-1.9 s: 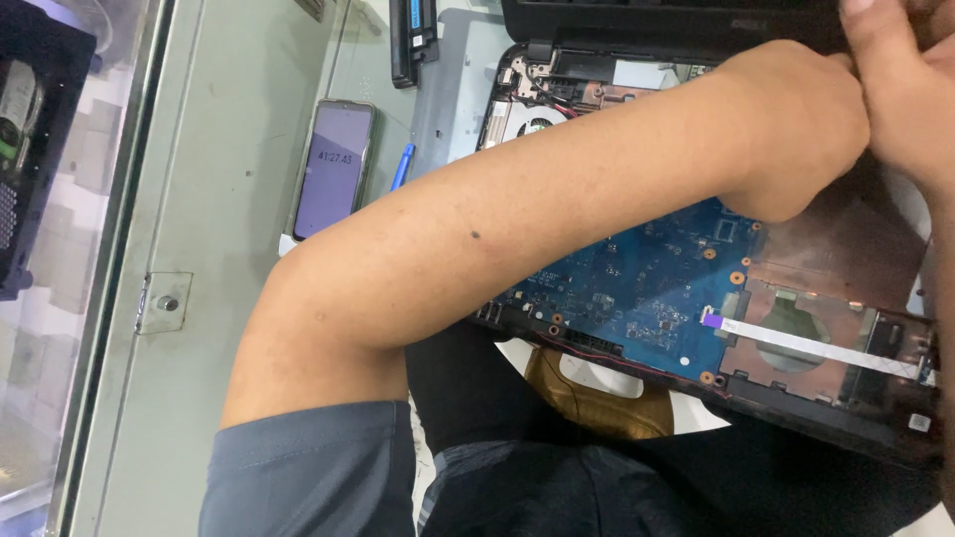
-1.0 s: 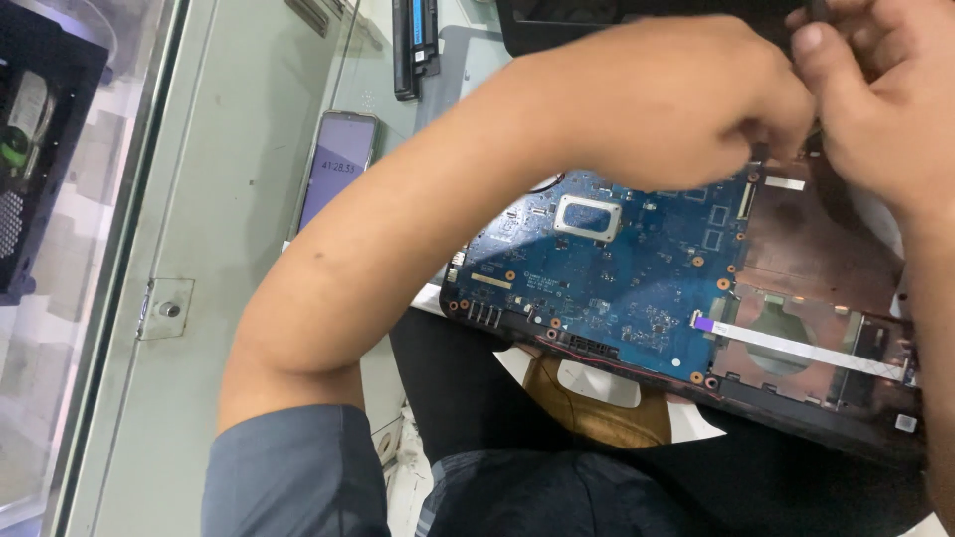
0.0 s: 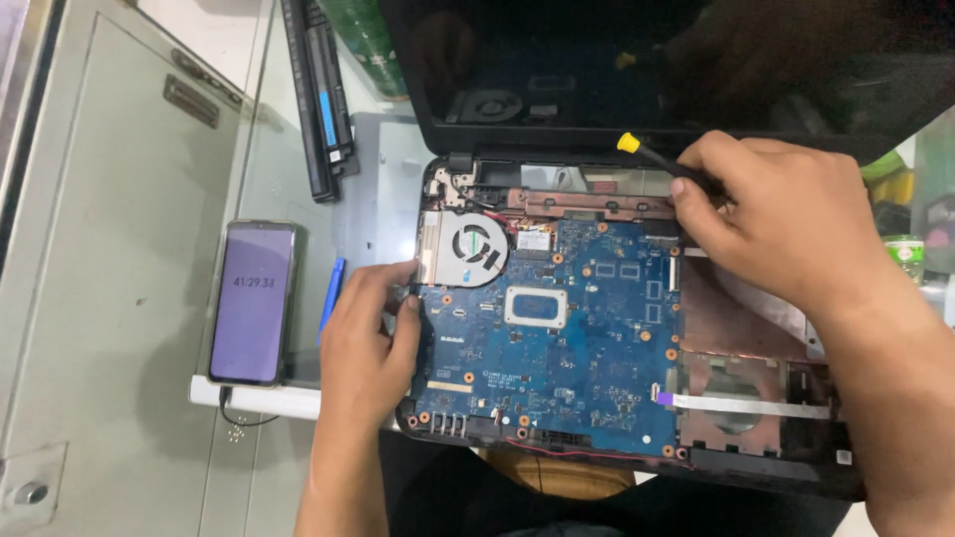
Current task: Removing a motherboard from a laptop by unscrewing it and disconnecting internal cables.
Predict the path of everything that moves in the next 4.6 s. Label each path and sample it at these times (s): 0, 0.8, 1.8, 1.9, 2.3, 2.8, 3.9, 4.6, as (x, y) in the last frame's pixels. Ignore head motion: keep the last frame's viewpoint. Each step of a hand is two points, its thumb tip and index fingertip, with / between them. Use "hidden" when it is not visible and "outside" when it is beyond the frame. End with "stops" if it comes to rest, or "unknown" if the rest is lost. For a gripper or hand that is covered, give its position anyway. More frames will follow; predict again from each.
black screwdriver with yellow cap: (668, 164) (660, 194) (506, 181) (526, 185) (564, 151) (561, 149) (523, 151) (519, 155)
left hand: (408, 302)/(417, 269) (649, 265)/(645, 129) (538, 181)/(551, 188) (557, 189)/(571, 183) (588, 160)/(587, 167) (589, 168)/(576, 177) (553, 165)/(552, 193) (544, 166)/(550, 195)
right hand: (688, 190)/(696, 174) (639, 241)/(667, 219) (705, 252)/(692, 255) (704, 249)/(689, 253) (698, 255)/(690, 256) (687, 251)/(711, 270) (693, 253)/(710, 273) (698, 257)/(701, 269)

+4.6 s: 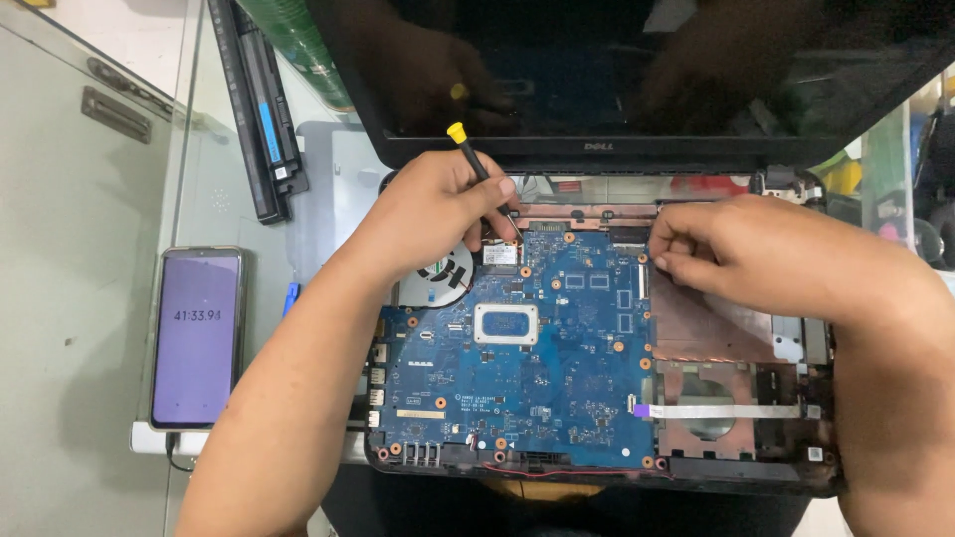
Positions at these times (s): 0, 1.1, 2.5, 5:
black screwdriver with yellow cap: (479, 170) (478, 172) (481, 177) (358, 493)
left hand: (505, 181)/(514, 210) (503, 186)/(508, 212) (504, 188)/(510, 214) (390, 494)/(403, 456)
right hand: (665, 265)/(668, 276) (673, 257)/(669, 260) (688, 259)/(667, 277) unknown

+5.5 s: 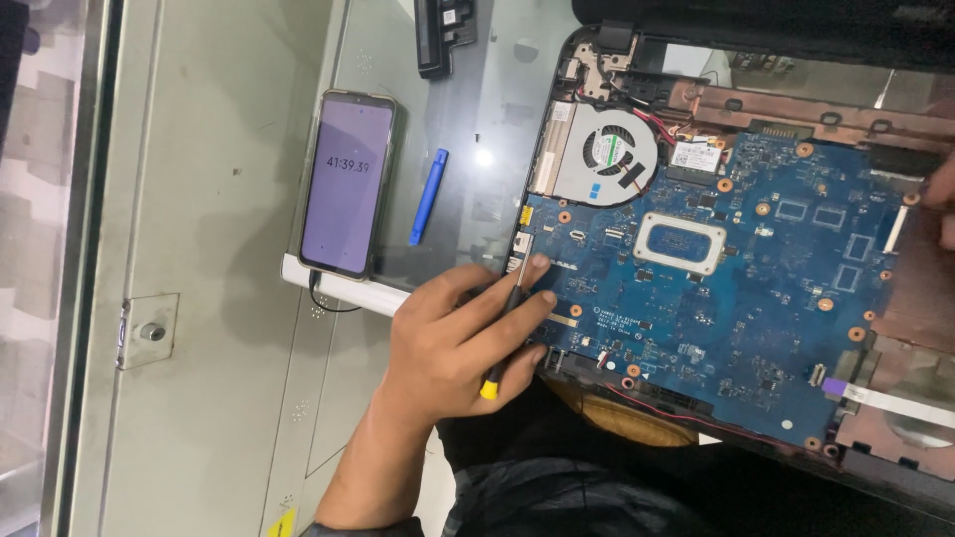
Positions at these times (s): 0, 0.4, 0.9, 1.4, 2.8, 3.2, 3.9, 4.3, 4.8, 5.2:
black screwdriver with yellow cap: (507, 321) (507, 301) (538, 285) (568, 292) (456, 255) (441, 274) (435, 235) (427, 233) (452, 332) (471, 342)
left hand: (544, 343)/(562, 302) (543, 332)/(557, 286) (568, 316)/(584, 267) (587, 329)/(612, 286) (497, 271)/(499, 230) (476, 263)/(470, 234) (459, 220)/(488, 251) (453, 217)/(481, 242) (485, 323)/(497, 307) (491, 326)/(490, 323)

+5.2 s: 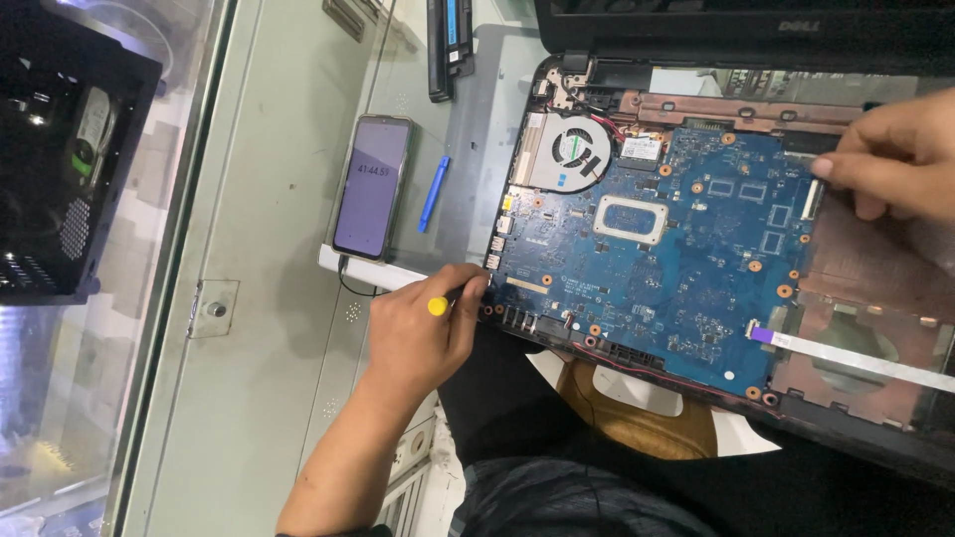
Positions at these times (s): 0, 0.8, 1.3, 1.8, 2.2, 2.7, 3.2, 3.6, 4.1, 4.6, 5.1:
black screwdriver with yellow cap: (455, 294) (415, 262) (415, 258) (424, 271) (398, 339) (418, 330) (437, 369) (443, 372) (451, 373) (459, 374) (460, 377)
left hand: (471, 280)/(472, 281) (440, 248)/(467, 277) (437, 247)/(467, 276) (447, 261)/(469, 282) (425, 323)/(445, 319) (444, 316)/(460, 316) (449, 340)/(471, 340) (460, 345)/(473, 337) (473, 354)/(479, 337) (479, 349)/(487, 335) (483, 356)/(490, 335)
right hand: (813, 170)/(843, 193) (810, 169)/(839, 196) (811, 168)/(841, 193) (812, 164)/(839, 188) (818, 170)/(844, 196) (826, 179)/(850, 202) (824, 172)/(856, 199) (822, 176)/(856, 202) (843, 172)/(845, 186) (844, 166)/(841, 191) (850, 166)/(842, 202)

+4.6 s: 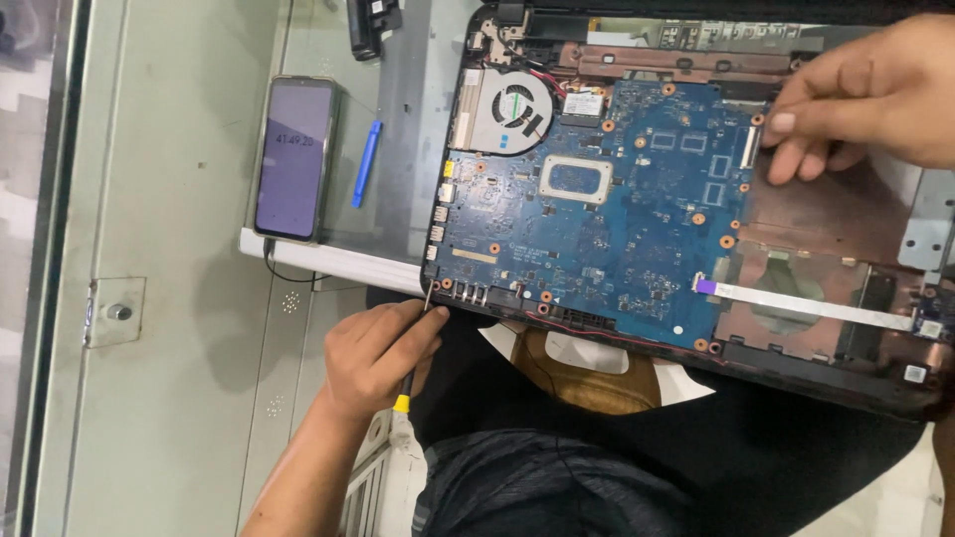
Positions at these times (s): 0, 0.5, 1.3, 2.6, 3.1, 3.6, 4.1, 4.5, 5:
black screwdriver with yellow cap: (412, 358) (413, 360) (418, 362) (388, 342) hidden hidden hidden hidden hidden
blue laptop motherboard with fan: (589, 206) (585, 201) (592, 204) (600, 230) (620, 273) (620, 278) (605, 254) (598, 238) (597, 242)
left hand: (431, 329)/(438, 314) (436, 337)/(442, 314) (441, 335)/(446, 314) (419, 340)/(432, 301) (419, 301)/(436, 295) (455, 309)/(434, 324) (451, 305)/(436, 321) (423, 313)/(440, 303) (421, 307)/(439, 300)
right hand: (773, 121)/(770, 146) (780, 119)/(773, 155) (780, 128)/(765, 159) (799, 152)/(773, 174) (820, 193)/(801, 209) (833, 197)/(803, 222) (806, 173)/(786, 206) (777, 161)/(788, 200) (794, 163)/(795, 199)

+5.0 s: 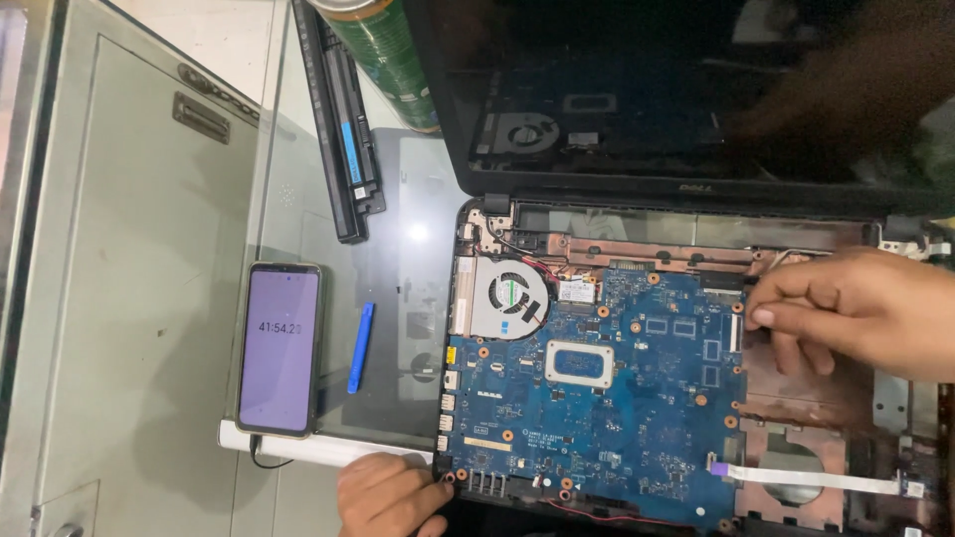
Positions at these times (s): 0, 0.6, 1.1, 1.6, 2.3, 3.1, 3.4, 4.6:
black screwdriver with yellow cap: hidden (344, 534) (449, 281) (466, 277) (410, 246) (465, 233) (485, 245) hidden
blue laptop motherboard with fan: (591, 388) (585, 385) (581, 385) (580, 388) (581, 385) (581, 389) (581, 389) (612, 402)
left hand: (442, 523)/(451, 489) (384, 527)/(425, 503) (469, 254)/(471, 241) (483, 239)/(462, 246) (463, 246)/(475, 230) (482, 246)/(477, 260) (501, 255)/(500, 249) (481, 244)/(482, 252)
right hand: (758, 318)/(764, 349) (731, 316)/(759, 349) (724, 314)/(759, 341) (721, 318)/(757, 348) (722, 315)/(759, 346) (723, 315)/(763, 342) (722, 313)/(761, 340) (746, 320)/(790, 359)

